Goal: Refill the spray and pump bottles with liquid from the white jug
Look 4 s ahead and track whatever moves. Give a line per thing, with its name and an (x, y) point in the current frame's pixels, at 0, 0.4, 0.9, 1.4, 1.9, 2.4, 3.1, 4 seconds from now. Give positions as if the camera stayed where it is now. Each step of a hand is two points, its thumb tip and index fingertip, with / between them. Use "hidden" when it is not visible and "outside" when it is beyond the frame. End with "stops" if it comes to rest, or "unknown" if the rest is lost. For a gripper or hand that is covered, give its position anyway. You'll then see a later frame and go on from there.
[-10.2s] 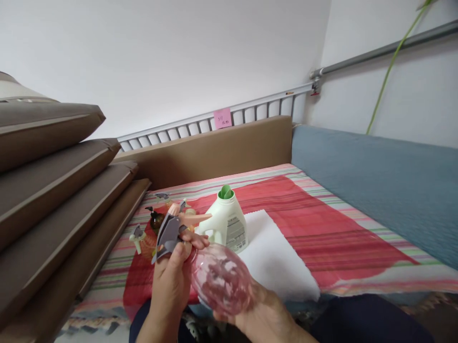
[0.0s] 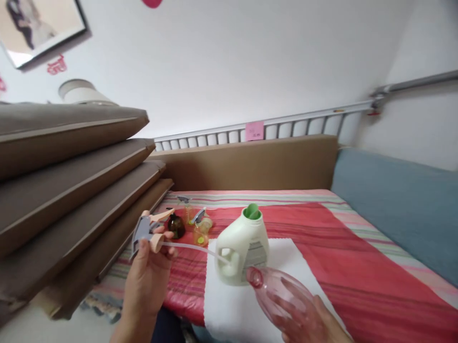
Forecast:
pink translucent spray bottle: (286, 303) (290, 310) (261, 299) (259, 309) (253, 314) (235, 334) outside (237, 320)
grey and peach trigger spray head with tube: (145, 232) (166, 230) (202, 246) (183, 235) (210, 244) (213, 245) (220, 256) (200, 251)
left hand: (144, 239)/(145, 223) (165, 239)/(163, 219) (208, 259)/(200, 240) (184, 249)/(191, 238) (213, 263)/(217, 256) (213, 268)/(222, 262) (220, 287)/(231, 280) (207, 271)/(213, 261)
right hand: (292, 282)/(269, 282) (326, 299)/(288, 279) (301, 299)/(274, 270) (301, 311)/(271, 273) (288, 307)/(258, 282) (255, 303)/outside (260, 301)/(226, 335) (271, 339)/(234, 297)

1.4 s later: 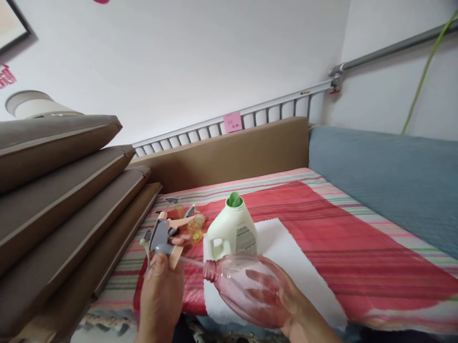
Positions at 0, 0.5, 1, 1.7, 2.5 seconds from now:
pink translucent spray bottle: (248, 289) (241, 294) (228, 317) (234, 326) (228, 304)
grey and peach trigger spray head with tube: (162, 236) (190, 239) (193, 240) (200, 249) (182, 248)
left hand: (162, 250)/(171, 238) (193, 256)/(198, 249) (192, 262)/(204, 254) (200, 277)/(214, 269) (189, 265)/(197, 255)
right hand: (280, 281)/(257, 254) (268, 281)/(246, 265) (245, 284)/(222, 339) (248, 282)/(218, 320) (257, 313)/(226, 283)

